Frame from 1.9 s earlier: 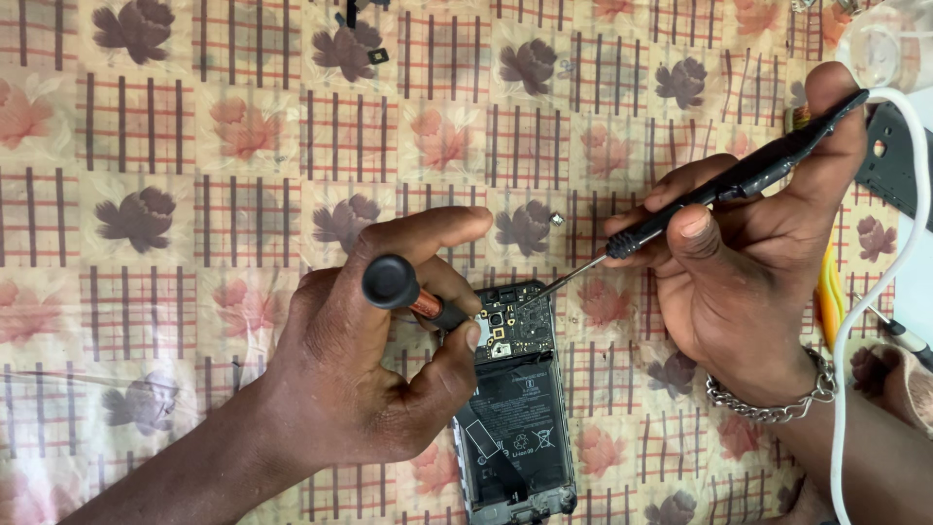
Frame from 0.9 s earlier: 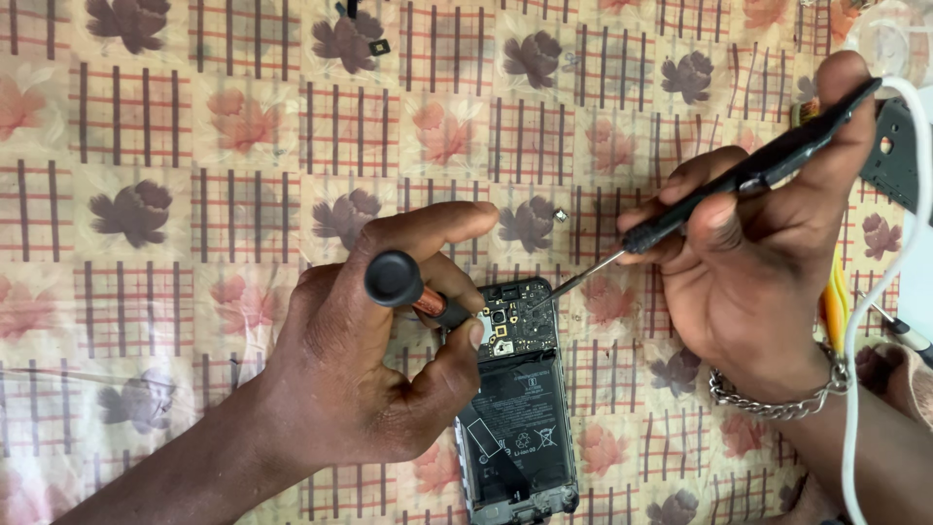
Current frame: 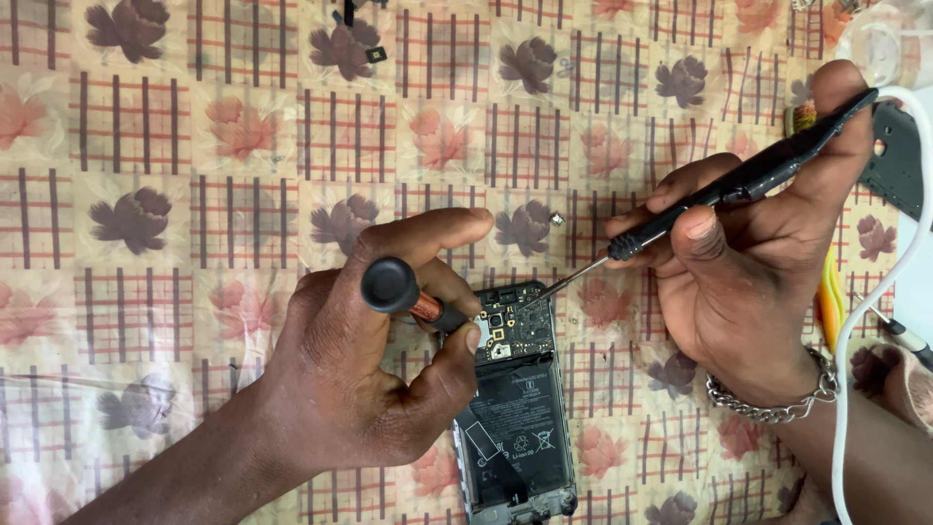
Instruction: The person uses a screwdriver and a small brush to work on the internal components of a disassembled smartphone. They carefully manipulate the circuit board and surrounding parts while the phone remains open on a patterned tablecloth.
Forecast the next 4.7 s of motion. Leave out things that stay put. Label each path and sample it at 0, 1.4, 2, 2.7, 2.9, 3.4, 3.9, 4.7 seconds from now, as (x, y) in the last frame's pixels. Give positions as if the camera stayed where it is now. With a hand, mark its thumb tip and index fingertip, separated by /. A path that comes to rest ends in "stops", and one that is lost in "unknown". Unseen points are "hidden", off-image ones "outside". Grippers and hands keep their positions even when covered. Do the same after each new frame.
left hand: (461, 330)/(465, 212) (454, 335)/(453, 228) (452, 336)/(454, 224) (455, 340)/(457, 227) (457, 334)/(452, 225) (462, 332)/(463, 217) (455, 335)/(458, 220) (451, 333)/(454, 222)
right hand: (693, 212)/(838, 82) (695, 209)/(827, 79) (695, 206)/(827, 78) (717, 202)/(826, 82) (697, 207)/(832, 78) (694, 211)/(826, 82) (691, 210)/(827, 82) (698, 204)/(831, 81)

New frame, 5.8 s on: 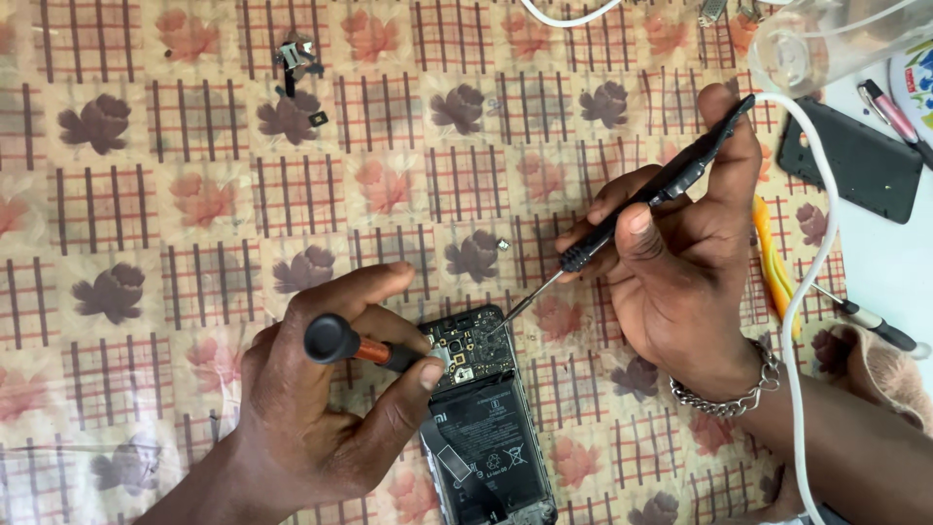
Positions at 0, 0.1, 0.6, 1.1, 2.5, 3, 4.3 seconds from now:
right hand: (637, 210)/(718, 105) (641, 206)/(719, 102) (647, 204)/(730, 102) (646, 205)/(731, 107) (631, 215)/(715, 109) (614, 222)/(693, 120) (629, 219)/(699, 120)

